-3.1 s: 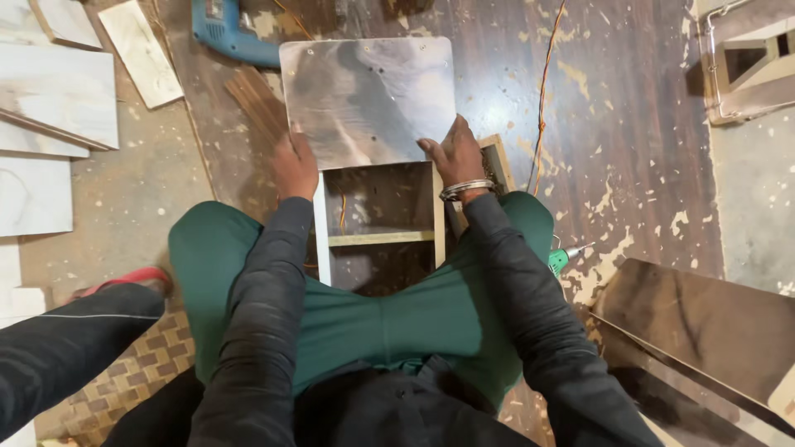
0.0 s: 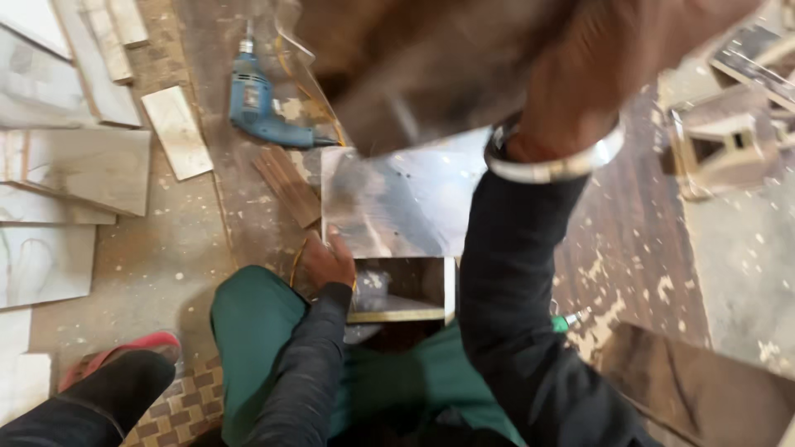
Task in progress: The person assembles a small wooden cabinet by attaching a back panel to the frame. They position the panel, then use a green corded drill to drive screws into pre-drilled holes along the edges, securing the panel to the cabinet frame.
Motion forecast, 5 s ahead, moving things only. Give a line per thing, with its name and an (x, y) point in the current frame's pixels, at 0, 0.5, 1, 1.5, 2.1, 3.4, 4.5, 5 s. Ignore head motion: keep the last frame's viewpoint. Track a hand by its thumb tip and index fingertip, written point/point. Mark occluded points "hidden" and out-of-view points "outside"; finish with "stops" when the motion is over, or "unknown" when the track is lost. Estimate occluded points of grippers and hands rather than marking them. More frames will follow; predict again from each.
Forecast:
brown laminated open cabinet with shelf: (447, 56) (565, 168) (494, 181) (455, 164) (408, 149) (400, 178) (407, 192) (374, 197)
left hand: (335, 231)/(317, 229) (328, 215)/(312, 220) (313, 222)/(309, 220) (373, 249)/(330, 214) (348, 214)/(327, 203) (333, 256)/(321, 224) (336, 257)/(325, 227) (329, 261)/(304, 249)
right hand: outside (552, 210)/(544, 237) (366, 228)/(408, 206) (486, 237)/(494, 242) (463, 229)/(472, 212) (440, 247)/(448, 235) (443, 255)/(450, 242) (442, 259)/(450, 248)

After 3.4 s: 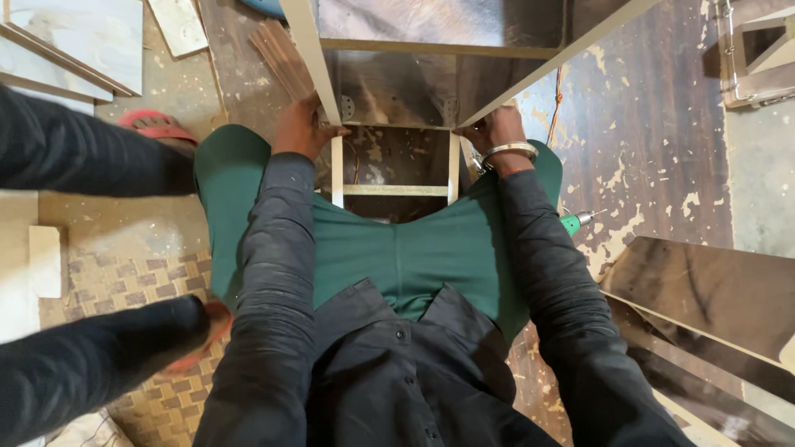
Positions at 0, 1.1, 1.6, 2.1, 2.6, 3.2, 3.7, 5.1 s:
brown laminated open cabinet with shelf: (416, 43) (423, 60) (387, 69) (481, 53) (494, 57) (450, 58) (439, 41) (424, 41)
small brown wooden plank: (281, 62) (281, 62) (281, 62) (281, 62) (281, 59) (219, 59) (410, 160) (410, 83)
left hand: (343, 133)/(330, 97) (347, 134)/(335, 102) (340, 143)/(315, 132) (307, 135)/(281, 104) (323, 73)/(291, 90) (212, 61)/(227, 94) (383, 212)/(355, 164) (352, 147)/(318, 119)
right hand: (457, 131)/(467, 117) (459, 136)/(468, 122) (459, 141)/(468, 130) (457, 138)/(468, 129) (463, 145)/(475, 129) (456, 151)/(476, 143) (456, 145)/(474, 137) (458, 133)/(473, 124)

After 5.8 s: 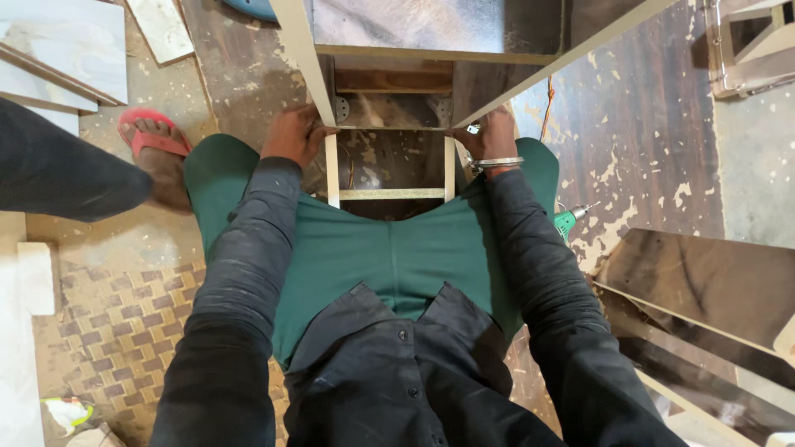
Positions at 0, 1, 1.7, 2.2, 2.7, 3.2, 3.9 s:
brown laminated open cabinet with shelf: (416, 50) (411, 53) (410, 61) (394, 51) (381, 39) (414, 53) (415, 53)
left hand: (326, 130)/(325, 113) (338, 132)/(329, 89) (342, 133)/(332, 97) (312, 137)/(294, 131) (309, 137)/(294, 127) (326, 138)/(298, 140) (326, 131)/(314, 114)
right hand: (450, 130)/(464, 115) (453, 132)/(464, 120) (455, 136)/(468, 131) (435, 139)/(440, 121) (434, 144)/(440, 127) (444, 138)/(458, 129) (447, 133)/(458, 122)

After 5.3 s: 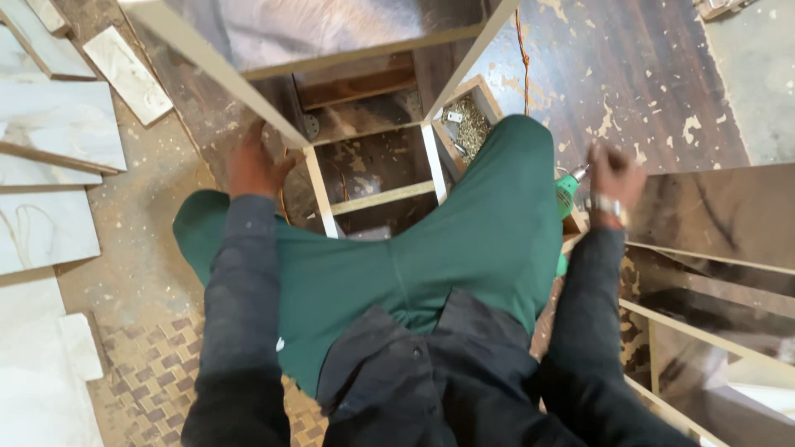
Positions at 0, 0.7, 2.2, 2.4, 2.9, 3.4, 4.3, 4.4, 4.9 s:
green corded drill: (565, 196) (577, 202) (659, 254) (612, 256) (471, 244) (451, 248) (436, 196) (442, 193) (403, 172)
handful of small screws: hidden hidden (470, 151) (464, 162) (384, 182) (371, 180) (366, 186) (361, 198) hidden
left hand: (299, 157)/(270, 122) (452, 153)/(463, 154) (479, 126)/(481, 133) (469, 140)/(478, 139) (376, 152)/(388, 154) (356, 144)/(374, 148) (358, 164)/(369, 155) (361, 174)/(376, 174) (306, 152)/(295, 114)
right hand: (595, 145)/(602, 143) (533, 233)/(571, 215) (620, 308)/(660, 266) (590, 305)/(601, 250) (515, 297)/(508, 204) (509, 301)/(498, 200) (466, 209)/(476, 161) (473, 207)/(480, 170) (437, 180)/(443, 146)

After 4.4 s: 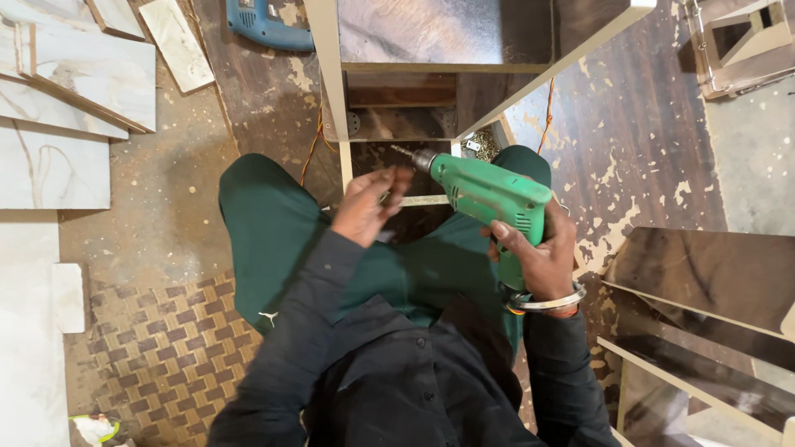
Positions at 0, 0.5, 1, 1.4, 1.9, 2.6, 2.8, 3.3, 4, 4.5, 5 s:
green corded drill: (494, 199) (468, 171) (423, 139) (414, 138) (401, 129) (385, 117) (382, 115) (386, 121) (389, 136) (382, 126) (410, 141)
left hand: (390, 177)/(402, 179) (338, 148)/(336, 110) (339, 142)/(337, 125) (345, 143)/(338, 112) (346, 145)/(340, 112) (349, 146)/(340, 111) (348, 147)/(340, 113) (350, 147)/(341, 119) (345, 152)/(342, 122) (345, 154)/(345, 133) (342, 168)/(333, 152)
right hand: (499, 221)/(508, 191) (471, 192)/(480, 163) (425, 159)/(437, 130) (415, 160)/(426, 128) (400, 155)/(416, 104) (382, 143)/(392, 90) (379, 144)/(387, 86) (382, 142)/(394, 103) (393, 158)/(375, 138) (387, 154)/(374, 130) (412, 172)/(418, 121)

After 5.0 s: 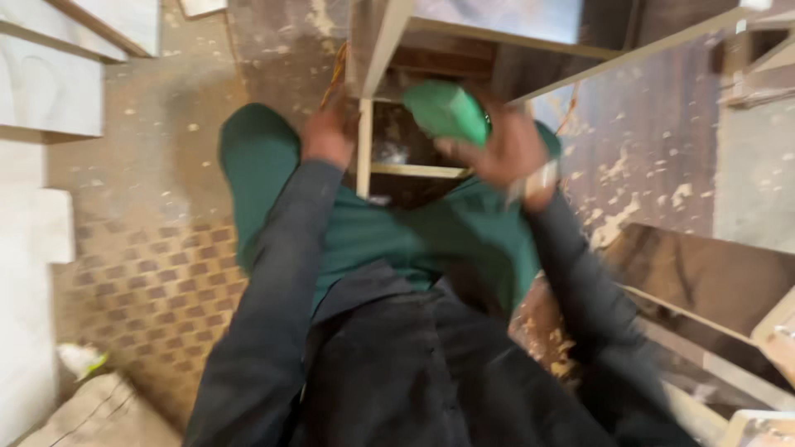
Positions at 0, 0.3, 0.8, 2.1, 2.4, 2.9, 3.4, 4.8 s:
green corded drill: (447, 112) (498, 216) (509, 230) (495, 231) (542, 241) (607, 267) (600, 260) (561, 204)
handful of small screws: hidden (372, 172) (405, 174) (410, 178) (443, 175) hidden hidden hidden
left hand: (358, 127)/(350, 107) (367, 153)/(377, 148) (403, 147)/(414, 160) (408, 146)/(422, 155) (449, 150)/(464, 158) (500, 118)/(459, 116) (491, 124)/(472, 110) (493, 136)/(470, 118)
right hand: (445, 144)/(458, 91) (500, 244)/(508, 214) (510, 261)/(514, 236) (494, 261)/(515, 218) (544, 273)/(543, 241) (612, 305)/(598, 268) (604, 299)/(589, 264) (553, 229)/(564, 212)

